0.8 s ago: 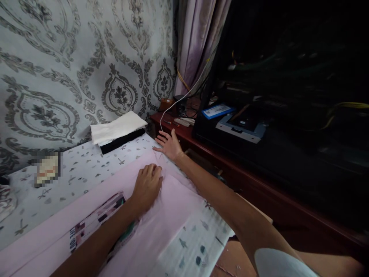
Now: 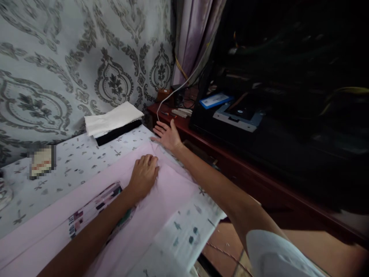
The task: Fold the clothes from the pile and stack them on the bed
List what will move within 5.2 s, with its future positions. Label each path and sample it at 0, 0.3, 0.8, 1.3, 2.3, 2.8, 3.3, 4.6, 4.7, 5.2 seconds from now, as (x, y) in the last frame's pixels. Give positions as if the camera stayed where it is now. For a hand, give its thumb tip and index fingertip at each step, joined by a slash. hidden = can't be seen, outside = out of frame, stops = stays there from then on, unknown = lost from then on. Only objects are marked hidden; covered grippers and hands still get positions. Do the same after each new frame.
pink T-shirt: (118, 208) (114, 213) (112, 212) (114, 215) (110, 218) (113, 213) (107, 221) outside outside outside
left hand: (156, 166)/(157, 162) (157, 166)/(156, 162) (157, 167)/(156, 162) (157, 167)/(157, 163) (152, 154)/(151, 147) (153, 161)/(159, 142) (151, 161)/(154, 156) (59, 220)/(67, 224) (58, 222)/(68, 224) (31, 229)/(51, 212)
right hand: (172, 117)/(158, 119) (222, 132)/(193, 131) (233, 161)/(205, 156) (218, 169)/(201, 163) (192, 183)/(192, 172) (188, 183)/(194, 181) (187, 184)/(192, 185) outside outside outside

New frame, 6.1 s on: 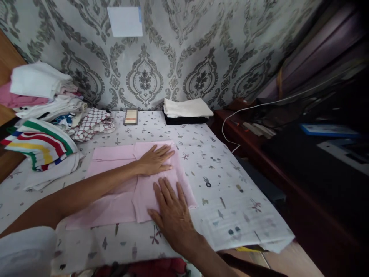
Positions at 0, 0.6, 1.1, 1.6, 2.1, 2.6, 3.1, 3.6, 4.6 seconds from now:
pink T-shirt: (135, 185) (136, 184) (140, 183) (112, 181) (109, 178) (105, 178) (108, 183) (107, 178) (119, 186)
left hand: (173, 167)/(175, 151) (178, 151)/(184, 144) (168, 141)/(171, 143) (128, 125)/(132, 126) (93, 146)/(99, 146) (130, 165)/(138, 152) (128, 143)/(133, 137) (112, 206)/(124, 180) (111, 159)/(113, 156)
right hand: (150, 206)/(153, 184) (183, 200)/(184, 182) (188, 194)/(192, 200) (131, 199)/(132, 209) (79, 212)/(70, 215) (77, 224)/(76, 198) (66, 262)/(65, 224) (129, 197)/(132, 185) (141, 185)/(148, 185)

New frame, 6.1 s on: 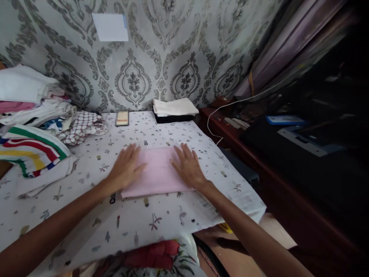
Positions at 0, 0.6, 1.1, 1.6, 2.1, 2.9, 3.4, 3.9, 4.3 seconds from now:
pink T-shirt: (157, 172) (160, 174) (160, 173) (176, 134) (179, 103) (178, 104) (176, 105) (173, 106) (173, 106)
left hand: (145, 166)/(139, 150) (136, 158)/(133, 151) (135, 165)/(136, 167) (155, 138)/(152, 131) (167, 109)/(164, 102) (161, 105)/(157, 101) (172, 111)/(167, 106) (94, 119)/(98, 118) (54, 157)/(43, 160)
right hand: (171, 162)/(174, 149) (180, 154)/(186, 151) (186, 166)/(187, 164) (201, 134)/(199, 132) (193, 100)/(193, 102) (193, 106)/(194, 104) (175, 105)/(177, 104) (178, 121)/(177, 121) (156, 152)/(154, 153)

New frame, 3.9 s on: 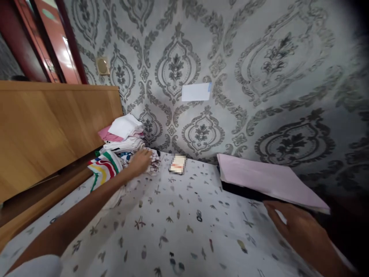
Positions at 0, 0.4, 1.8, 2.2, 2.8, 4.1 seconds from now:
multicolored striped shirt: (105, 168) (107, 170) outside (170, 224) (172, 245) (174, 236)
left hand: (151, 160)/(155, 160) (111, 182)/(104, 182) outside unknown
right hand: (267, 206)/(264, 205) (212, 257)/(207, 249) (183, 220)/(181, 216) outside (230, 232)/(231, 232) outside

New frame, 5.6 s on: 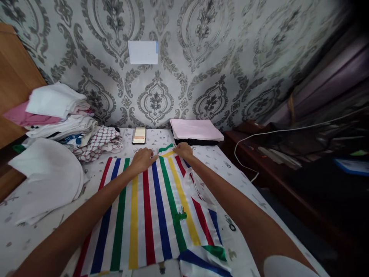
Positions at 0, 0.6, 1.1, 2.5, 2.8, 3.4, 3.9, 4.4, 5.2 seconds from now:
multicolored striped shirt: (153, 212) (157, 206) (155, 208) (153, 212) (152, 209) (152, 212) (150, 219) (152, 216) (148, 218)
left hand: (156, 157)/(153, 158) (165, 149)/(163, 142) (159, 150)/(159, 145) (122, 210)/(131, 192) (119, 162)/(121, 158) (112, 166)/(111, 167) (106, 183)/(109, 185) (101, 175)/(103, 175) (117, 177)/(119, 165)
right hand: (174, 149)/(175, 150) (172, 144)/(173, 139) (173, 144)/(172, 139) (193, 193)/(184, 184) (169, 148)/(172, 148) (177, 147)/(182, 147) (191, 186)/(185, 184) (188, 185)/(184, 183) (182, 176)/(177, 174)

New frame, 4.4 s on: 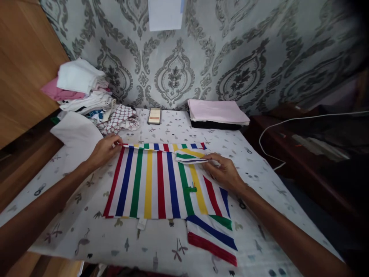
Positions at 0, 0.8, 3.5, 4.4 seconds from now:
multicolored striped shirt: (166, 185) (162, 186) (160, 172) (160, 170)
left hand: (122, 146)/(123, 147) (135, 151)/(136, 141) unknown
right hand: (202, 162)/(199, 161) (197, 154)/(192, 152) (217, 183)/(208, 173) (199, 192)/(194, 178)

